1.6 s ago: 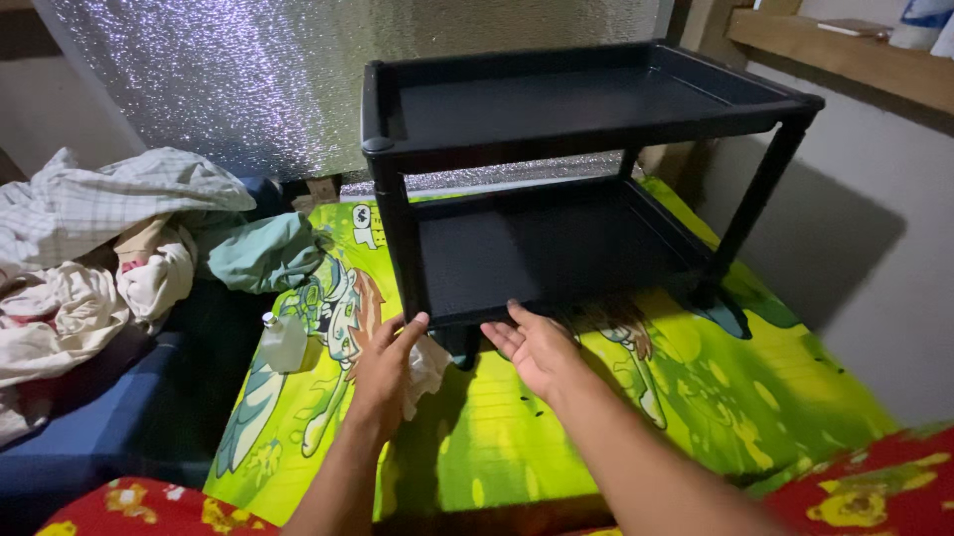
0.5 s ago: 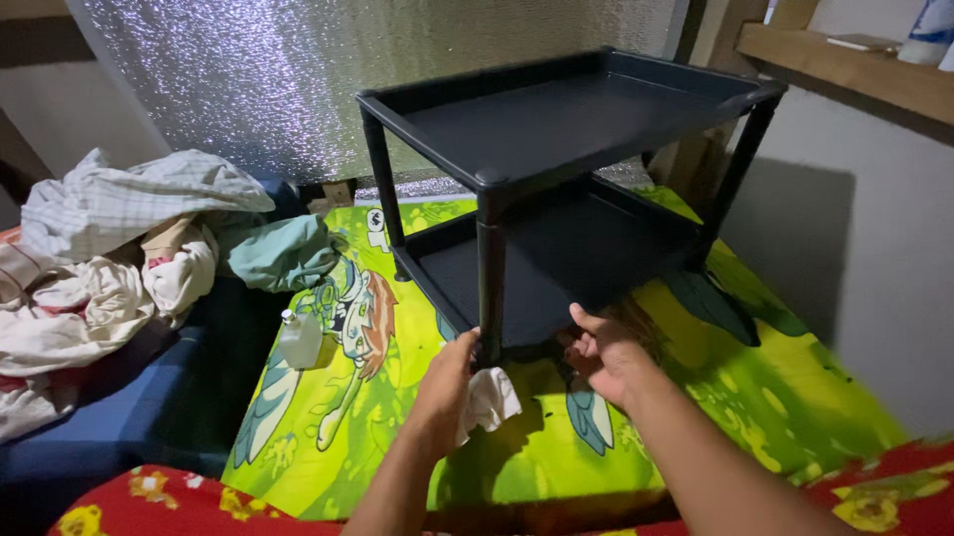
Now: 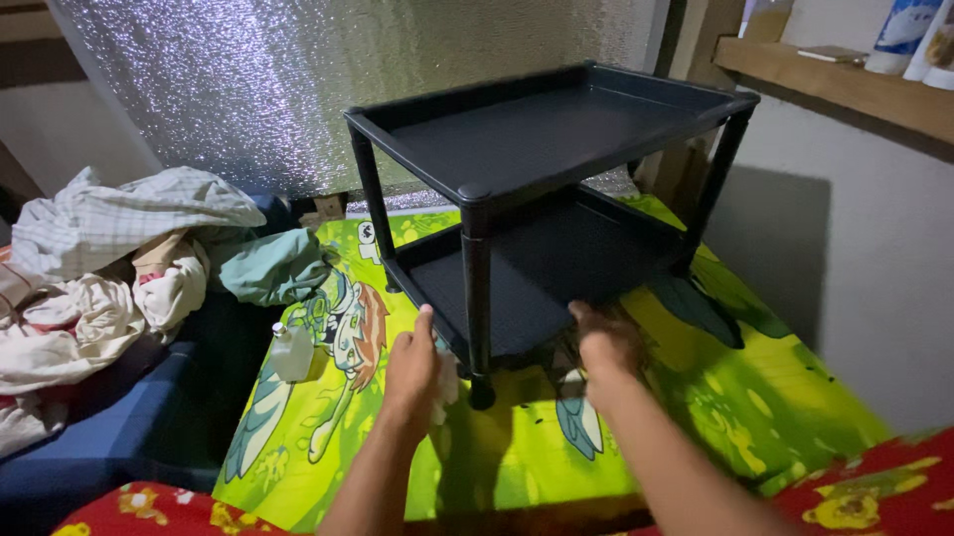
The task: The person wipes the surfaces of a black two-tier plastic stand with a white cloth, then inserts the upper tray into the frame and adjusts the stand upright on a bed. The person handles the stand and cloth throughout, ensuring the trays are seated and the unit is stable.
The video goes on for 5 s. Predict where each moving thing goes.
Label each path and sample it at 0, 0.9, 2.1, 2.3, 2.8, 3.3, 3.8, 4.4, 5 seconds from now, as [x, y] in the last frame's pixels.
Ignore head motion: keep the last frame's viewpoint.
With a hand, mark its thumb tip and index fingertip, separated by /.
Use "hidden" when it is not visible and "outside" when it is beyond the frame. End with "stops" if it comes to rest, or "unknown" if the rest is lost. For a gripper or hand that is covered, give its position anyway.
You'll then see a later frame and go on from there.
black two-tier plastic stand: [540, 208] [541, 210] [544, 209] [544, 208] [537, 207] [536, 202] [528, 209] [516, 191] [523, 197]
small white wiping cloth: [446, 381] [459, 283] [463, 284] [461, 286] [419, 308] [427, 336] [428, 339] [458, 331] [498, 350]
left hand: [422, 311]/[435, 346] [432, 164]/[472, 237] [448, 181]/[456, 241] [450, 180]/[465, 238] [394, 244]/[409, 277] [424, 285]/[428, 312] [425, 294]/[397, 306] [455, 286]/[454, 306] [480, 308]/[485, 335]
right hand: [573, 303]/[588, 322] [502, 164]/[462, 220] [493, 186]/[466, 216] [501, 184]/[459, 215] [596, 262]/[584, 316] [527, 310]/[542, 330] [538, 318]/[532, 314] [642, 261]/[590, 284] [667, 299]/[654, 353]

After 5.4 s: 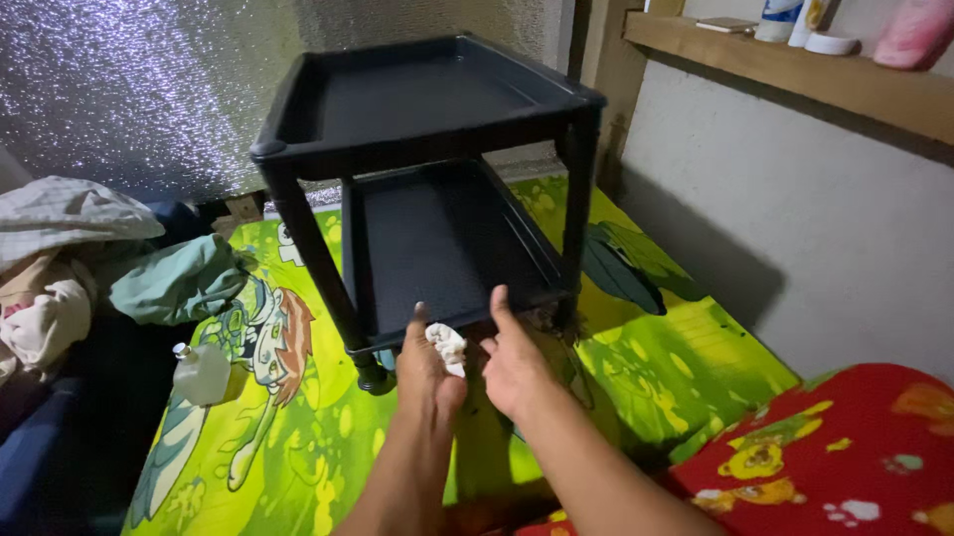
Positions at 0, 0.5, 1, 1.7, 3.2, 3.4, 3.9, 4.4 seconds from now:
black two-tier plastic stand: [435, 191] [441, 199] [450, 195] [466, 186] [406, 175] [402, 174] [403, 181] [411, 186]
small white wiping cloth: [447, 347] [438, 399] [299, 413] [349, 347] [415, 309] [418, 312] [404, 330] [350, 324]
left hand: [417, 308]/[430, 341] [428, 330]/[431, 382] [277, 328]/[330, 363] [338, 279]/[354, 302] [382, 262]/[409, 288] [387, 268]/[416, 291] [379, 278]/[402, 313] [336, 289]/[351, 301]
right hand: [501, 292]/[493, 319] [487, 320]/[488, 324] [436, 337]/[471, 353] [458, 336]/[451, 329] [563, 244]/[573, 258] [565, 246]/[575, 275] [567, 249]/[586, 281] [535, 281]/[528, 290]

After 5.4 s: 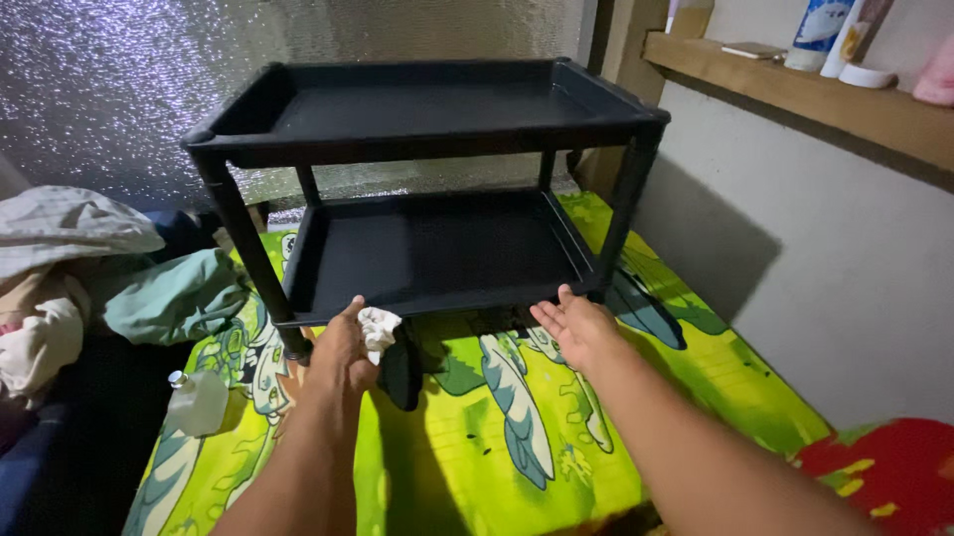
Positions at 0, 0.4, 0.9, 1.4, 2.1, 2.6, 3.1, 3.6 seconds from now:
small white wiping cloth: [379, 331] [378, 345] [346, 384] [311, 334] [247, 240] [246, 242] [247, 231] [334, 245]
left hand: [361, 295]/[377, 309] [359, 313]/[382, 321] [300, 303]/[288, 337] [215, 192]/[198, 212] [228, 140]/[219, 182] [190, 143]/[236, 195] [190, 144]/[236, 177] [281, 146]/[296, 216]
right hand: [562, 288]/[561, 296] [560, 291]/[564, 294] [623, 254]/[618, 276] [671, 82]/[621, 107] [652, 96]/[607, 112] [648, 90]/[614, 138] [645, 97]/[608, 120] [590, 121]/[626, 181]

